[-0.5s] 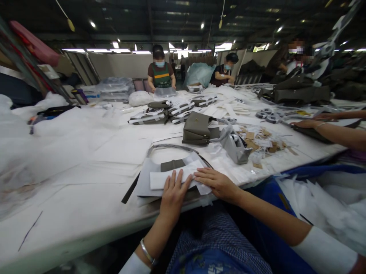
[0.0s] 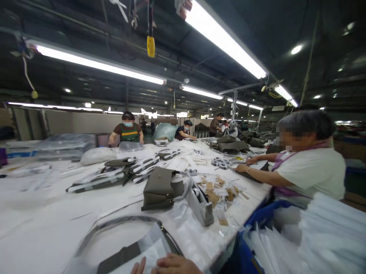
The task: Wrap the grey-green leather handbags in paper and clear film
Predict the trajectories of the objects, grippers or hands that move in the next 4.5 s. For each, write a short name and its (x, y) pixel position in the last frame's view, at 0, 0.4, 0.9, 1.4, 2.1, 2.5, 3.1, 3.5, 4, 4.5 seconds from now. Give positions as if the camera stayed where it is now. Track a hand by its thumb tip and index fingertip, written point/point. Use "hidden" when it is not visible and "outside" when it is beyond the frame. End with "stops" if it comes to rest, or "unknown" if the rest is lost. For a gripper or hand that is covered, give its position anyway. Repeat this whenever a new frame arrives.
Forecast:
translucent white paper strip: (156, 247) (149, 263) outside outside outside outside (157, 273) (158, 266) (157, 262) (157, 259)
right hand: outside outside (141, 249)/(140, 250) (147, 255)/(145, 258) outside outside outside outside outside outside

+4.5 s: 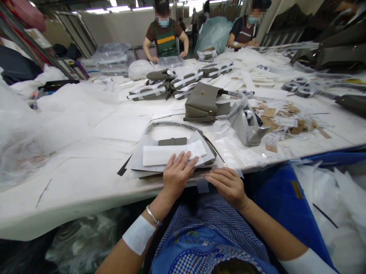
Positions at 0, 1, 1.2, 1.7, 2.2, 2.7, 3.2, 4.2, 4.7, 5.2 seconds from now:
translucent white paper strip: (198, 151) (198, 151) (201, 166) (198, 157) (200, 155) stops
piece of clear tape: hidden hidden hidden hidden hidden hidden (251, 116) (267, 147) (268, 150) (244, 156)
right hand: (214, 181)/(205, 177) (213, 193)/(199, 191) (213, 179)/(199, 177) (195, 152)/(195, 152) (191, 150)/(193, 149) (256, 114)/(253, 117) (250, 107)/(251, 113) (262, 139)/(266, 141) (264, 142)/(266, 145) (248, 159)/(244, 157)

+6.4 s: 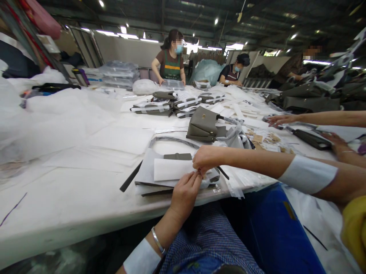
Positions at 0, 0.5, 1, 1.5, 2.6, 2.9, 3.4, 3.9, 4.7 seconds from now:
grey-green handbag with white padding: (177, 169) (177, 169) (177, 169) (177, 169) (177, 169) (177, 169) (178, 168) (178, 170) (185, 164)
translucent white paper strip: (204, 180) (206, 178) (204, 173) (201, 172) (201, 169) (201, 169) (201, 169) (202, 171) (208, 160)
left hand: (199, 184)/(202, 174) (198, 186)/(205, 176) (196, 189)/(206, 180) (198, 189)/(205, 180) (196, 188)/(205, 179) (196, 188)/(206, 178) (194, 188)/(205, 177) (193, 188)/(205, 178) (164, 181)/(175, 169)
right hand: (202, 176)/(202, 171) (201, 173)/(201, 170) (204, 164)/(202, 168) (201, 166)/(198, 165) (192, 146)/(192, 145) (198, 170)/(189, 153) (194, 165)/(187, 154) (191, 149)/(188, 152) (211, 175)/(201, 169)

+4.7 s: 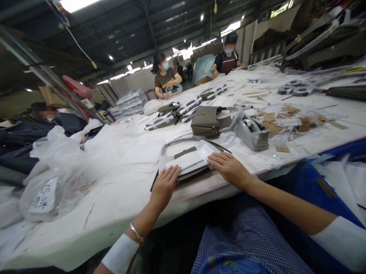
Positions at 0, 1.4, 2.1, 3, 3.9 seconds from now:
grey-green handbag with white padding: (188, 162) (183, 158) (179, 157) (187, 156) (188, 172)
translucent white paper strip: (207, 154) (193, 146) (188, 144) (207, 142) hidden
translucent white paper strip: hidden (245, 172) (218, 189) (192, 192) (178, 155)
left hand: (175, 180)/(181, 169) (171, 180)/(168, 168) (168, 180)/(163, 167) (179, 179)/(182, 169) (189, 190)/(194, 180)
right hand: (217, 167)/(206, 163) (236, 158)/(236, 158) (206, 167)/(205, 156) (203, 187)/(194, 182) (172, 153)/(174, 152)

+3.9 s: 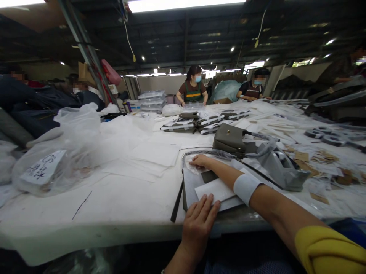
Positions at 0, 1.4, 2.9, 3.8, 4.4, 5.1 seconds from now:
grey-green handbag with white padding: (214, 190) (223, 184) stops
translucent white paper strip: (193, 166) (206, 190) (205, 193) (204, 194) (205, 195) (206, 198)
left hand: (210, 212)/(220, 202) (211, 212)/(215, 200) (208, 213)/(214, 202) (204, 207)/(212, 195) (204, 207)/(213, 196) (211, 218)/(213, 195)
right hand: (188, 161)/(189, 161) (217, 198)/(210, 199) (196, 181)/(195, 181) (211, 228)/(202, 225) (223, 260)/(216, 250) (217, 214)/(207, 211)

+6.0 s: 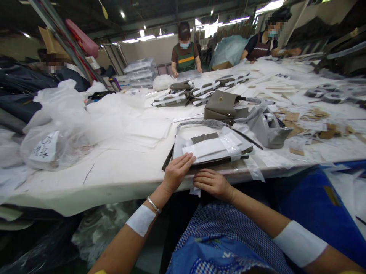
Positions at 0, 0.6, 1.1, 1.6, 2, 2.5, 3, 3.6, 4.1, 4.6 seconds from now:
translucent white paper strip: (194, 183) (196, 179) (190, 155) stops
piece of clear tape: hidden hidden hidden hidden hidden (269, 121) (278, 134) (289, 150) (266, 152) (200, 159)
right hand: (199, 185)/(192, 186) (204, 182)/(195, 184) (192, 150)/(193, 153) (189, 151)/(191, 150) (218, 134)/(215, 131) (268, 115)/(272, 119) unknown

